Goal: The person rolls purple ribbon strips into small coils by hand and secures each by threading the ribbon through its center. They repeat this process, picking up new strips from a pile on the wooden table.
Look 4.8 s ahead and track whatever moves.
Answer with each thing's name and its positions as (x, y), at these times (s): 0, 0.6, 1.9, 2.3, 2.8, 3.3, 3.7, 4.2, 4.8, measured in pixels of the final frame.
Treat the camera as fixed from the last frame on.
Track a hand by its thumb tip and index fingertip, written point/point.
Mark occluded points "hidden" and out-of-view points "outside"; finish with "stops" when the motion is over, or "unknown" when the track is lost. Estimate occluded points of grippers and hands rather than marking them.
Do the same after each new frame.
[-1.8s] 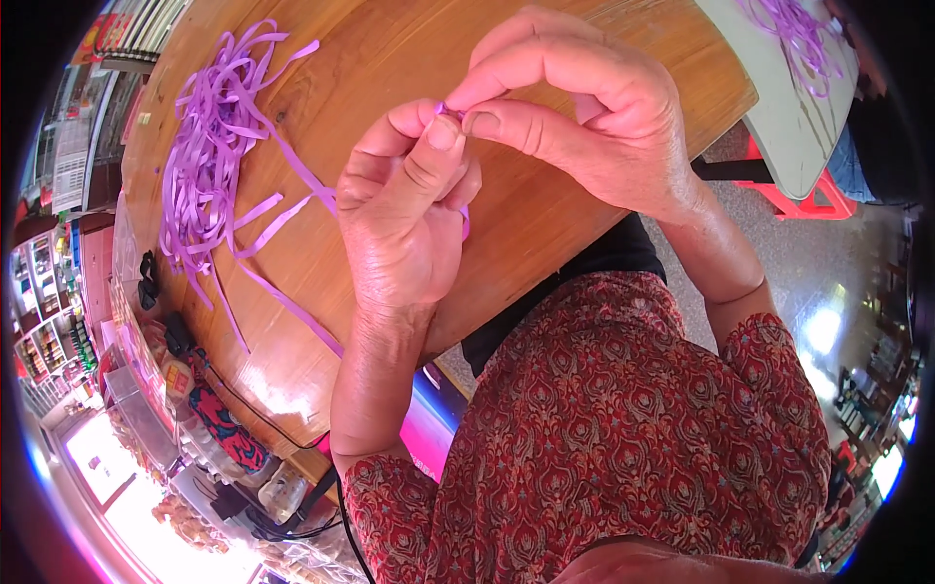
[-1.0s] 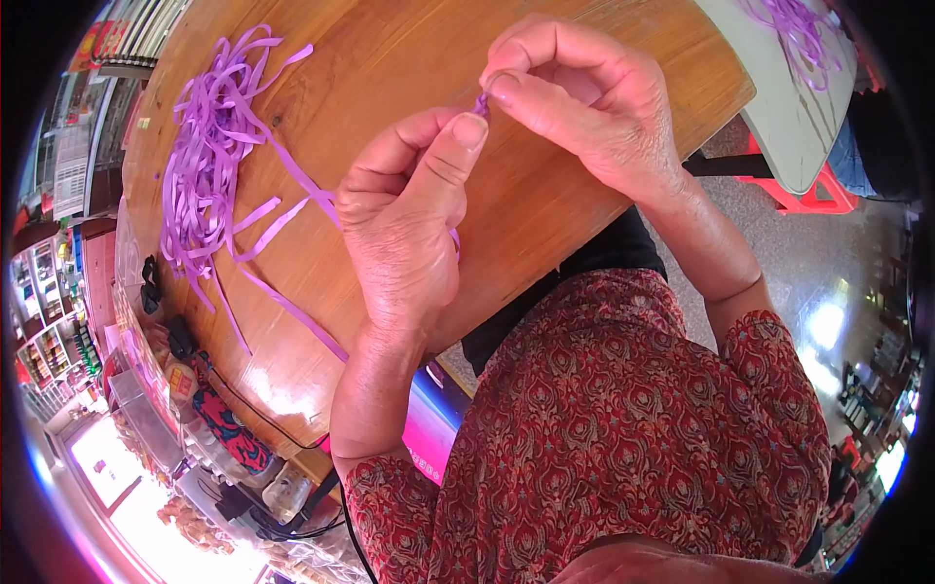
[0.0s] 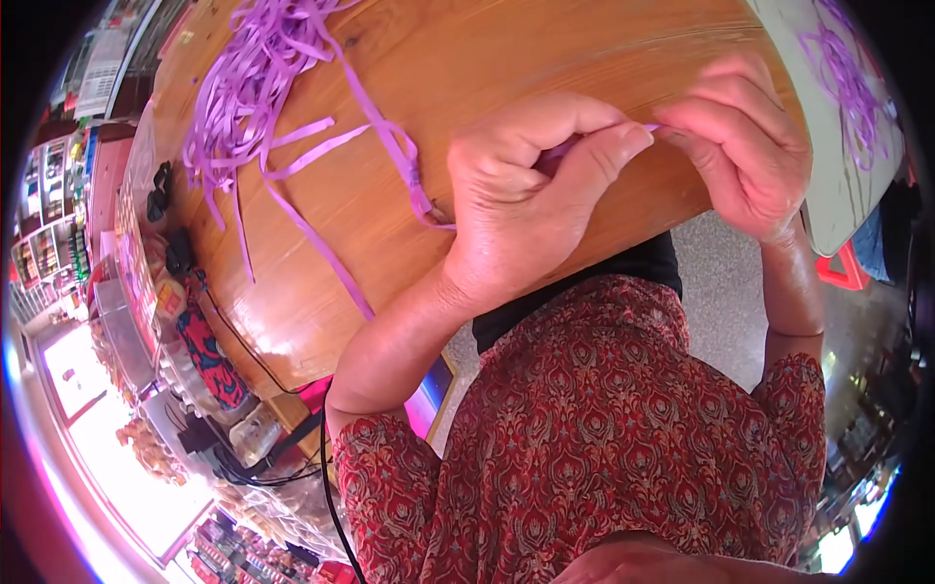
purple ribbon strip with clasp ends: (555, 152) (482, 193) (544, 64) (561, 56) (509, 55) (555, 161) (540, 215) (492, 244) (503, 237)
left hand: (629, 141)/(628, 130) (405, 173)/(413, 145) (280, 193)/(272, 192) (247, 211)/(242, 204) (172, 254)/(183, 228) (228, 178)/(279, 171) (356, 139)/(387, 93) (424, 138)/(390, 60) (466, 160)/(465, 144)
right hand: (671, 132)/(675, 106) (557, 157)/(529, 103) (799, 71)/(795, 54) (819, 79)/(816, 61) (844, 93)/(836, 67) unknown

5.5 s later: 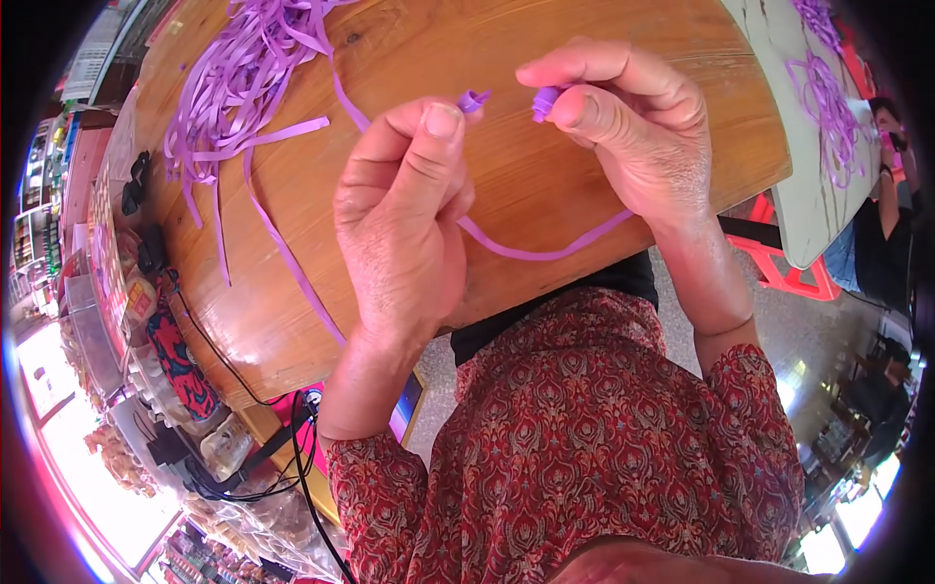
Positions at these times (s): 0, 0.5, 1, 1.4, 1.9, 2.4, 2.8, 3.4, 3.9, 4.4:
purple ribbon strip with clasp ends: (541, 255) (542, 253) (547, 253) (559, 254) (566, 248) (678, 157) (669, 174) (546, 207) (590, 199) (590, 198)
left hand: (438, 112)/(453, 109) (477, 129)/(466, 107) (458, 130)/(463, 106) (490, 138)/(485, 87) (491, 103)/(491, 62) (400, 54)/(405, 17) (461, 69)/(465, 30) (302, 92)/(339, 64) (525, 122)/(533, 85) (550, 144)/(538, 94)
right hand: (562, 113)/(538, 65) (553, 97)/(529, 58) (538, 127)/(520, 83) (549, 106)/(527, 59) (524, 103)/(531, 67) (487, 148)/(492, 104) (486, 146)/(485, 117) (630, 120)/(590, 84) (635, 114)/(602, 95) (620, 105)/(567, 77)

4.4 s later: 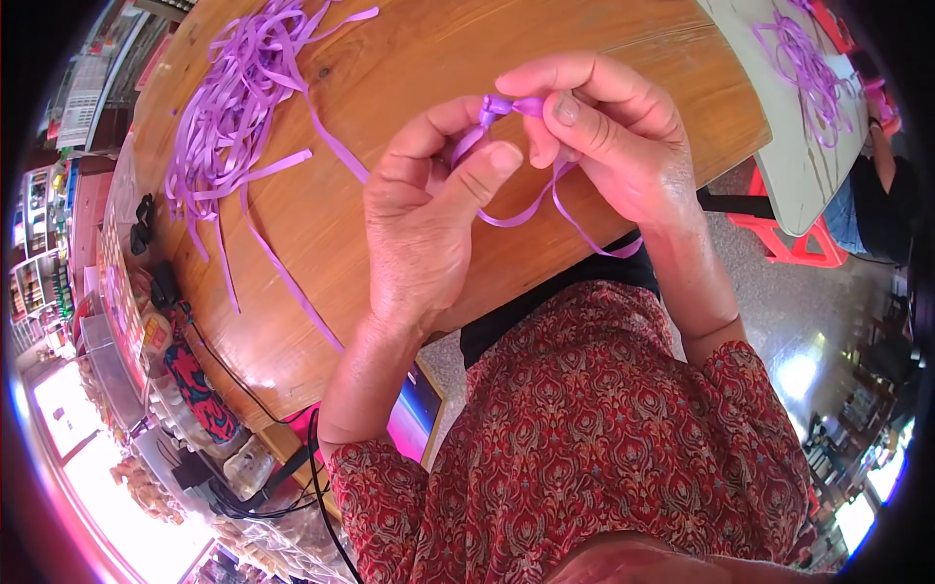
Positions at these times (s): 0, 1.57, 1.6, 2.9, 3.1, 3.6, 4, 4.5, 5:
purple ribbon strip with clasp ends: (544, 194) (523, 183) (523, 183) (536, 200) (549, 214) (591, 221) (592, 217) (576, 217) (568, 219)
left hand: (499, 150)/(483, 104) (495, 161)/(498, 142) (496, 162)/(498, 144) (507, 165)/(504, 152) (517, 170)/(513, 155) (536, 204)/(528, 191) (531, 184)/(525, 172) (522, 180)/(515, 168) (510, 183)/(515, 196)
right hand: (554, 100)/(503, 83) (545, 139)/(533, 110) (545, 141)/(533, 113) (544, 151)/(538, 128) (548, 161)/(542, 134) (567, 202)/(560, 157) (557, 178)/(541, 147) (543, 165)/(524, 131) (537, 185)/(528, 152)

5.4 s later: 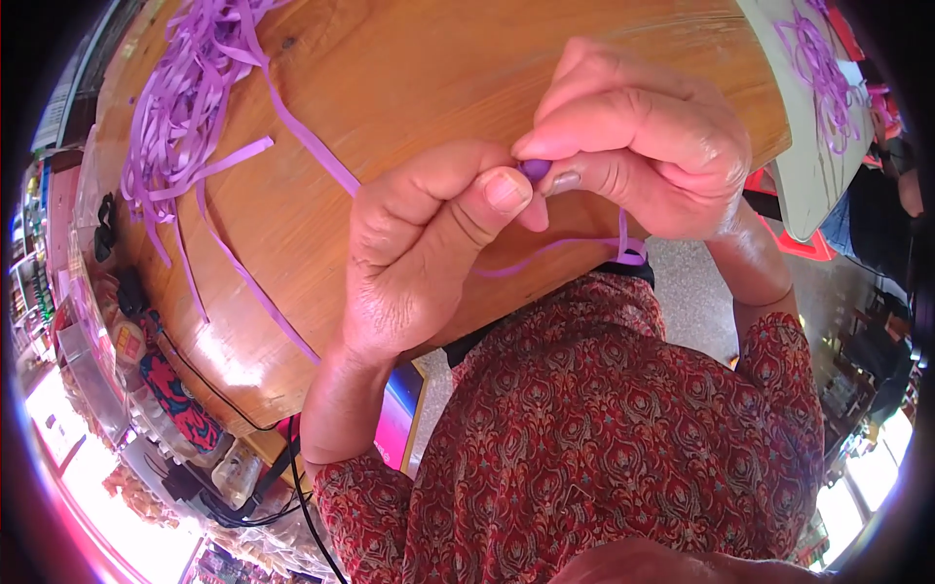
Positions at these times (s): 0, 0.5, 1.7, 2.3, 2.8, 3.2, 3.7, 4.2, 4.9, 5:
purple ribbon strip with clasp ends: (584, 241) (603, 246) (583, 252) (592, 249) (602, 269) (593, 274) (688, 246) (766, 123) (796, 24) (796, 24)
left hand: (517, 178)/(537, 196) (494, 165)/(541, 171) (530, 183)/(524, 167) (575, 250)/(568, 223) (526, 185)/(531, 171) (510, 164)/(511, 140) (418, 118)/(409, 80) (417, 131)/(431, 113) (419, 135)/(428, 119) (380, 138)/(384, 125)
right hand: (551, 186)/(537, 139) (561, 169)/(529, 96) (567, 181)/(543, 120) (598, 249)/(611, 259) (611, 139)/(561, 198) (580, 162)/(565, 192) (687, 178)/(663, 148) unknown

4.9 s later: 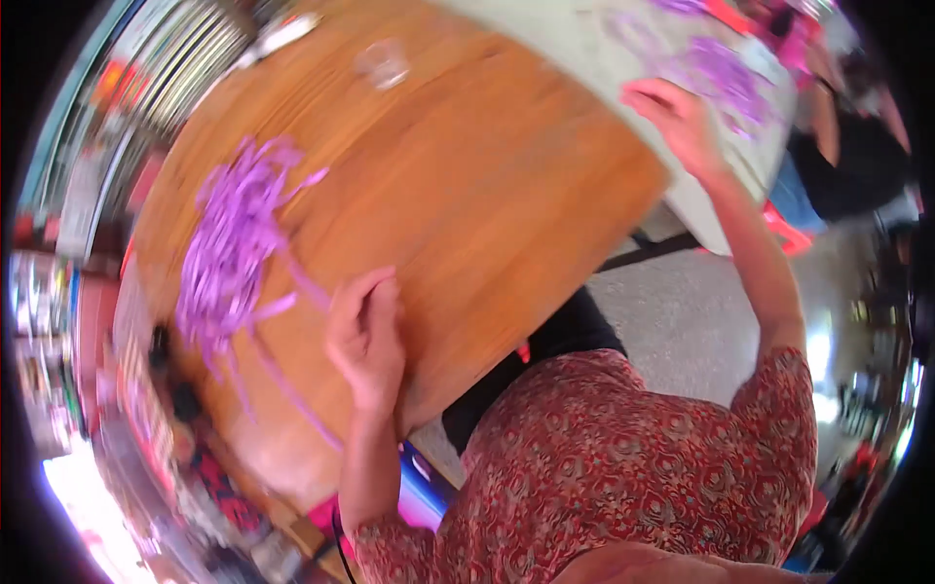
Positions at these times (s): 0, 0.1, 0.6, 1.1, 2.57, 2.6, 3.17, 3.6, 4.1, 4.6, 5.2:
purple ribbon strip with clasp ends: hidden hidden (272, 311) hidden (376, 259) (381, 262) (364, 326) (353, 317) stops
left hand: (384, 287)/(387, 277) (362, 293)/(362, 285) (253, 338)/(246, 329) (295, 284)/(298, 274) (275, 345)/(265, 327) (277, 347)/(265, 325) (499, 259)/(500, 238) (478, 268)/(480, 259) (491, 267)/(487, 261) (465, 257)/(460, 241) (463, 263)/(462, 253)
right hand: (636, 99)/(631, 91) (603, 126)/(596, 116) (485, 254)/(468, 249) (519, 305)/(505, 300) (570, 153)/(552, 156) (558, 163)/(541, 165) (527, 244)/(502, 215) (525, 254)/(501, 231) (548, 268)/(536, 261) (489, 249)/(461, 221) (484, 259)/(464, 234)

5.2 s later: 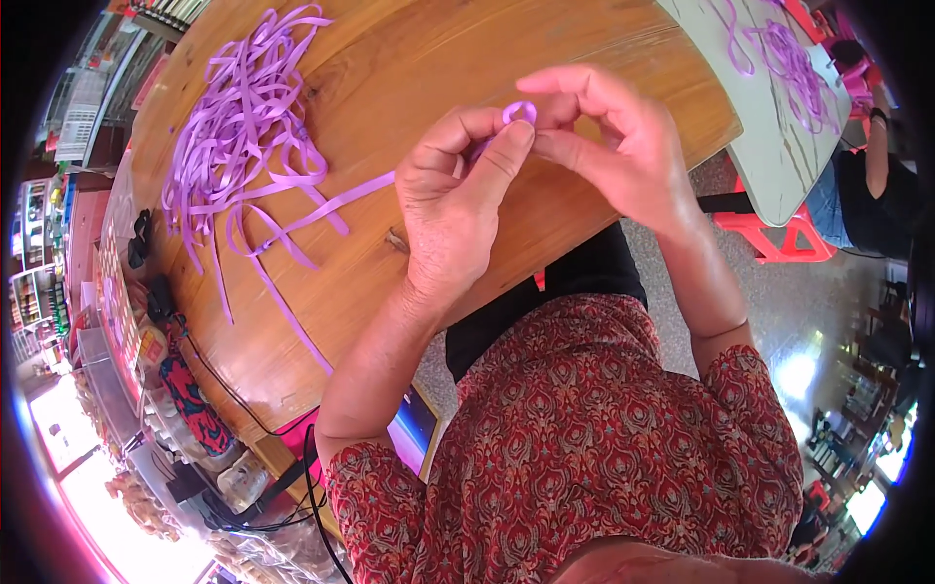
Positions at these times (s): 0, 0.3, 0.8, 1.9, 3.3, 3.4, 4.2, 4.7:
purple ribbon strip with clasp ends: (355, 193) (355, 199) (356, 197) (350, 208) (357, 195) (359, 194) (354, 194) (322, 255)
left hand: (520, 135)/(520, 123) (518, 134)/(524, 129) (525, 136)/(521, 131) (487, 125)/(491, 104) (516, 137)/(519, 120) (514, 132)/(517, 119) (533, 143)/(538, 148) (617, 171)/(628, 160)
right hand: (543, 139)/(526, 102) (547, 145)/(523, 115) (550, 116)/(542, 83) (526, 116)/(515, 101) (550, 113)/(544, 102) (554, 115)/(549, 103) (581, 127)/(577, 112) (492, 200)/(461, 158)

